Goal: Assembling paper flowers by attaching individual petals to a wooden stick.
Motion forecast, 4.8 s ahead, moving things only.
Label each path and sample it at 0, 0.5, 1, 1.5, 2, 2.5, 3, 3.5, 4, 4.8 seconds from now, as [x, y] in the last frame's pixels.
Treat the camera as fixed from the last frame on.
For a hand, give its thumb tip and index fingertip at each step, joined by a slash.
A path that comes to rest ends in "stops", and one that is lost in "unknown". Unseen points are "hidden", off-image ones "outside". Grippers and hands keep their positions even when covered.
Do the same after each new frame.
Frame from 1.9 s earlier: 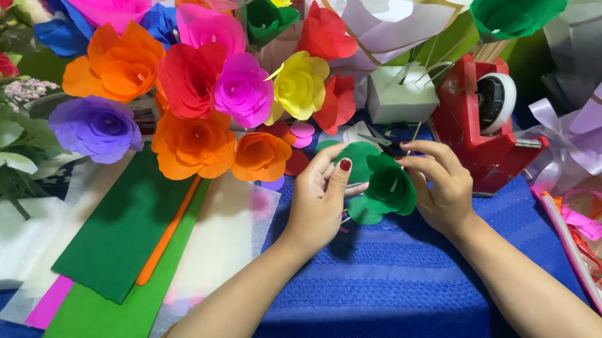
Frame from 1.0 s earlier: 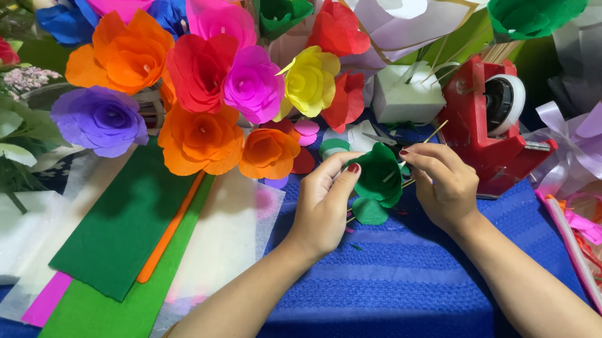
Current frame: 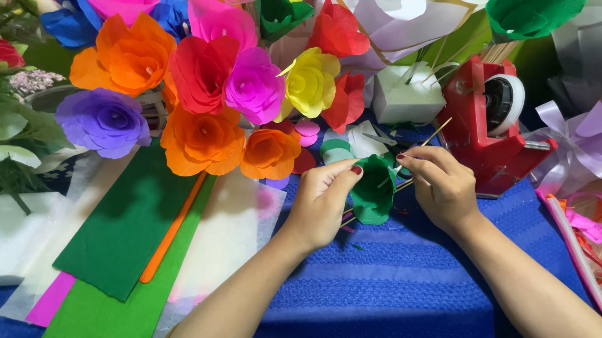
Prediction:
green paper flower on a wooden stick: [373, 183] [373, 183] [370, 184] [371, 188] [373, 192] [392, 240] [392, 240] [390, 238] [389, 228] [389, 228]
piece of clear tape: hidden hidden hidden hidden hidden [520, 138] [528, 148] [519, 157] [395, 212] [388, 211]
left hand: [355, 173]/[378, 170] [352, 171]/[370, 165] [371, 184]/[376, 165] [358, 183]/[371, 174] [352, 189]/[374, 170] [392, 217]/[378, 227] [393, 219]/[379, 229] [390, 227]/[379, 231] [398, 230]/[376, 236] [399, 233]/[380, 235]
right hand: [412, 156]/[402, 161] [413, 155]/[401, 161] [413, 156]/[401, 162] [408, 159]/[397, 165] [475, 147]/[469, 132] [533, 126]/[524, 134] [526, 154]/[525, 176] [521, 162]/[525, 171] [400, 212]/[391, 215] [395, 219]/[383, 205]

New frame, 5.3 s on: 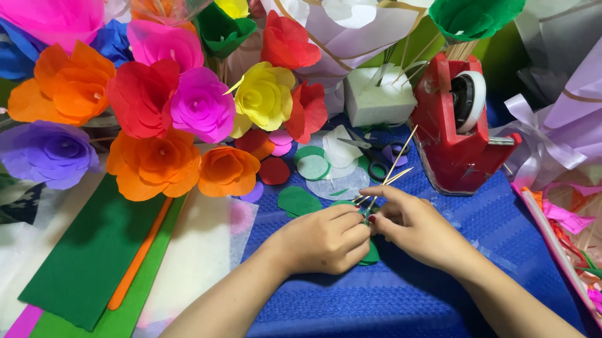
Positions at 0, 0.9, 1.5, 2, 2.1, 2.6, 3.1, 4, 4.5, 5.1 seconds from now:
green paper flower on a wooden stick: [368, 242] [364, 238] [357, 217] [350, 208] [348, 204] [326, 192] [332, 194] [396, 200] [354, 192] [344, 189]
green paper circle: hidden hidden hidden hidden hidden [374, 217] [361, 203] stops
piece of clear tape: [367, 216] [365, 207] [367, 187] [363, 185] [361, 181] hidden hidden hidden hidden hidden
left hand: [367, 236]/[359, 238] [362, 214]/[366, 213] [347, 208]/[359, 195] [338, 199]/[355, 179] [339, 194]/[355, 177] [340, 190]/[345, 168] [343, 194]/[347, 168] [318, 197]/[367, 178] [344, 198]/[342, 163] [318, 201]/[331, 200]
right hand: [376, 220]/[361, 193] [387, 208]/[371, 182] [377, 170]/[373, 154] [375, 156]/[365, 143] [379, 161]/[387, 139] [368, 198]/[373, 162] [380, 157]/[369, 154] [386, 173]/[371, 167] [375, 171]/[364, 169] [385, 157]/[370, 157]

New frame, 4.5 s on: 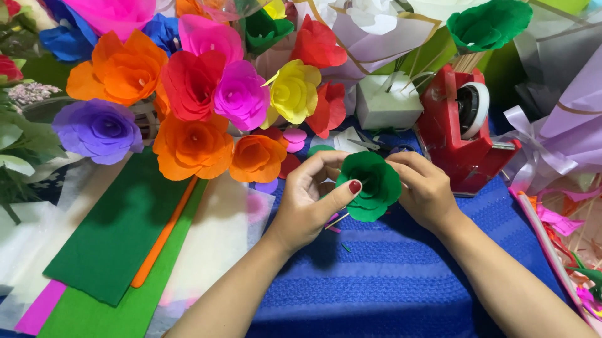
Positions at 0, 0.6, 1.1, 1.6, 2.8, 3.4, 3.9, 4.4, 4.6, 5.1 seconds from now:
green paper flower on a wooden stick: [369, 186] [362, 181] [336, 172] [340, 157] [484, 122] [493, 109] [511, 102] stops
green paper circle: [304, 190] [304, 190] [304, 190] [304, 190] hidden [312, 195] [318, 197] [315, 205] [315, 207] [320, 201]
left hand: [364, 187]/[361, 157] [346, 186]/[359, 184] [329, 179]/[328, 174] [328, 163]/[333, 160] [338, 201]/[330, 173] [307, 198]/[297, 176] [317, 190]/[306, 186] [317, 209]/[316, 194] [317, 197]/[314, 199] [326, 176]/[323, 147]
right hand: [386, 169]/[377, 167] [396, 156]/[383, 155] [393, 150]/[383, 153] [406, 147]/[396, 147] [434, 160]/[437, 157] [435, 157]/[439, 157] [451, 153]/[454, 155] [455, 151]/[457, 148] [454, 152]/[456, 149] [449, 153]/[453, 155]

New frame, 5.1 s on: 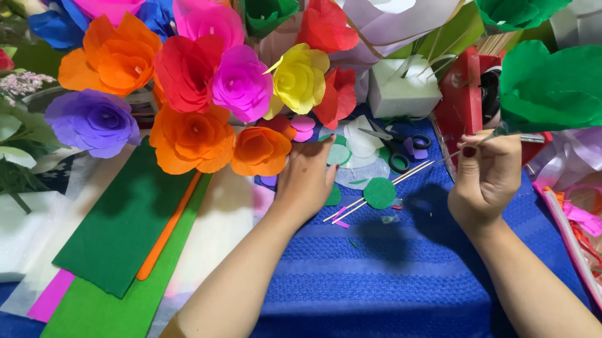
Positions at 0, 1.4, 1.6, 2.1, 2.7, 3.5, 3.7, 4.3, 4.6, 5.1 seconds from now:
green paper flower on a wooden stick: [551, 90] [509, 90] [516, 90] [501, 91] [499, 92] [500, 92] [503, 91] [501, 90] [489, 91] [492, 90]
green paper circle: [336, 143] [333, 145] [331, 146] [314, 183] [323, 198] [327, 200] [327, 196] [328, 198] hidden hidden
left hand: [336, 168]/[333, 137] [338, 151]/[318, 131] [331, 137]/[324, 127] [316, 178]/[314, 177] [324, 204]/[320, 177] [322, 190]/[319, 190] [319, 185]/[317, 186] [319, 195]/[314, 178] [367, 201]/[374, 191] [369, 201]/[371, 197]
right hand: [472, 146]/[475, 148] [464, 144]/[456, 143] [464, 143]/[458, 139] [462, 143]/[455, 143] [458, 145]/[452, 147] [458, 146]/[451, 148] [459, 145]/[451, 145] [457, 146]/[450, 146] [452, 143]/[445, 142] [454, 146]/[445, 145]

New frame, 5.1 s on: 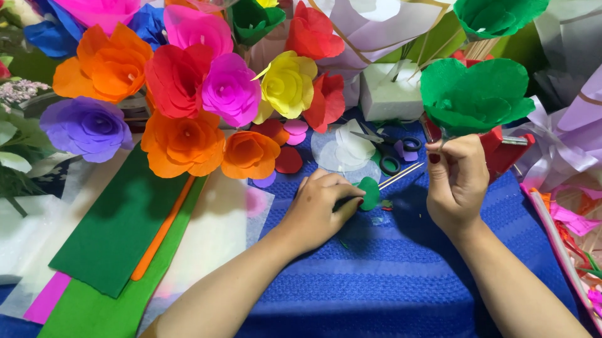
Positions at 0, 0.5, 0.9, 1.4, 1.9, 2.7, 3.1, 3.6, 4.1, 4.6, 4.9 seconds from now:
green paper flower on a wooden stick: [474, 95] [479, 95] [479, 94] [589, 81] [485, 6] outside [432, 12] [425, 11] stops
green paper circle: [369, 193] [320, 200] [319, 206] [316, 194] [315, 203] [312, 202] [313, 200] [306, 162] [295, 145] [327, 119] [330, 120]
left hand: [360, 202]/[362, 198] [317, 200]/[306, 195] [317, 210]/[300, 200] [313, 201]/[312, 174] [317, 200]/[325, 184] [312, 192]/[327, 189] [311, 187]/[327, 184] [299, 151]/[282, 135] [291, 143]/[276, 128] [256, 170]/[247, 159] [250, 172]/[242, 162]
right hand: [440, 148]/[432, 148] [436, 151]/[435, 150] [436, 150]/[435, 150] [487, 121]/[489, 124] [439, 55]/[424, 56] [421, 50]/[401, 52] [412, 60]/[393, 62] [413, 70]/[426, 68] [307, 145]/[317, 144] [341, 110]/[344, 109] [347, 108]/[350, 105]

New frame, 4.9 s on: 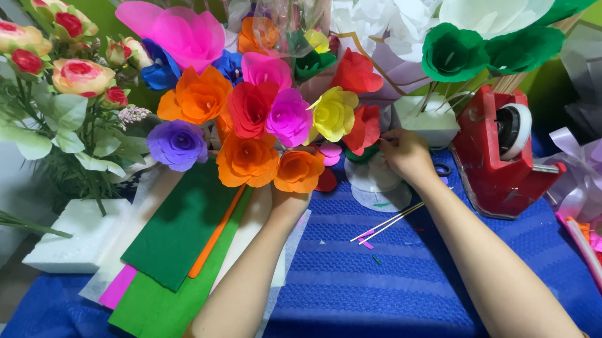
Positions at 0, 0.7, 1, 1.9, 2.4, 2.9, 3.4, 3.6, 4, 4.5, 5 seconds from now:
small white paper circle: hidden hidden hidden [398, 207] [395, 249] [397, 234] stops
pink paper scraps: [366, 239] [366, 239] [366, 239] [366, 239] [366, 237] [363, 198] [367, 200] [364, 202] hidden hidden hidden
wooden stick: [393, 218] [393, 218] [393, 218] [393, 218] [393, 218] [393, 218] [393, 218] [393, 218] [393, 218] [385, 215] [383, 193]
left hand: [285, 198]/[277, 188] [285, 196]/[279, 188] [314, 175]/[305, 168] [366, 234]/[362, 226] [360, 228]/[356, 232] [358, 190]/[360, 190] [363, 191]/[361, 190] [363, 193]/[362, 191] [370, 231]/[366, 218] [356, 210]/[355, 212] [355, 187]/[347, 192]
right hand: [379, 143]/[382, 139] [392, 150]/[396, 151] [391, 188]/[390, 174] [407, 204]/[406, 202] [382, 239]/[379, 229] [366, 219]/[356, 198] [367, 213]/[368, 213] [364, 193]/[370, 216] [469, 153]/[477, 159] [402, 225]/[392, 209] [402, 194]/[391, 191]

